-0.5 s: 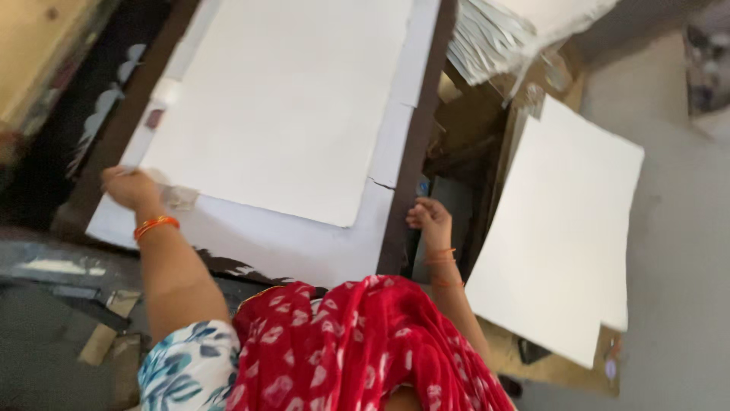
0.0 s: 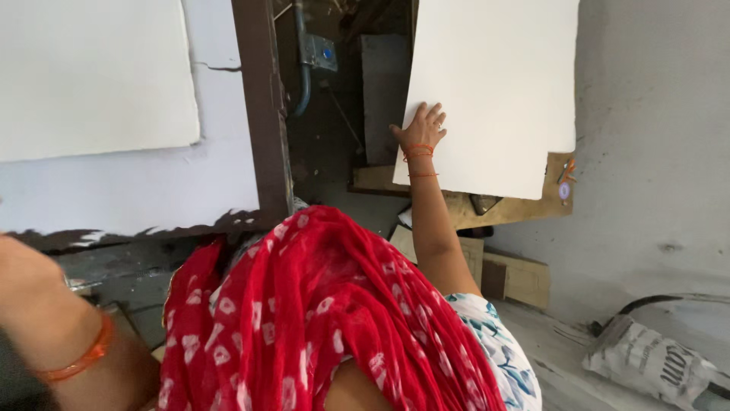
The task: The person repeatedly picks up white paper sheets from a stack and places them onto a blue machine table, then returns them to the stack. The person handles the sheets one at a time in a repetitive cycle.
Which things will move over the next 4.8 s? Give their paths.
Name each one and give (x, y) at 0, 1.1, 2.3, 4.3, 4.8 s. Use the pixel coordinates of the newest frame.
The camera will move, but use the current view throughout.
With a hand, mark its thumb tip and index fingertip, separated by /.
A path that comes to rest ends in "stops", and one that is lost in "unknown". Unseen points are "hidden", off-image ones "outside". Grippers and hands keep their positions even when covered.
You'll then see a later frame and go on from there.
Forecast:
white paper sheet: (485, 80) (476, 104) (429, 61) hidden hidden
white paper sheet: hidden hidden (533, 107) (506, 92) (505, 109)
left hand: (23, 228)/outside (412, 168)/(410, 157) (332, 90)/(334, 82) (170, 148)/(146, 125) (415, 177)/(414, 165)
right hand: (392, 135)/(424, 110) (402, 129)/(419, 111) (474, 187)/(476, 175) (438, 125)/(449, 119) (420, 127)/(435, 117)

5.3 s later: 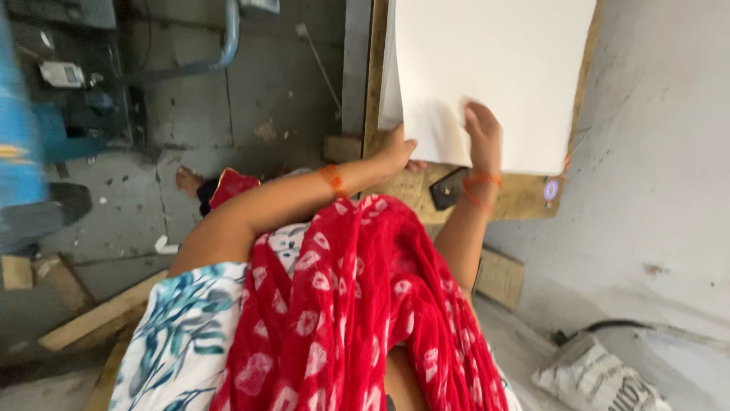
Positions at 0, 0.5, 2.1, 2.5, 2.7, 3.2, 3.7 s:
white paper sheet: (490, 74) (408, 33) hidden hidden hidden hidden outside
white paper sheet: hidden (548, 44) (518, 20) (506, 69) (499, 83) (498, 75) (465, 11)
left hand: (416, 141)/(421, 130) (276, 82)/(286, 55) unknown
right hand: (470, 115)/(468, 107) (447, 164)/(451, 154) (421, 93)/(451, 83) (411, 89)/(438, 90) (416, 89)/(432, 94) (407, 83)/(422, 92) (506, 156)/(530, 155)

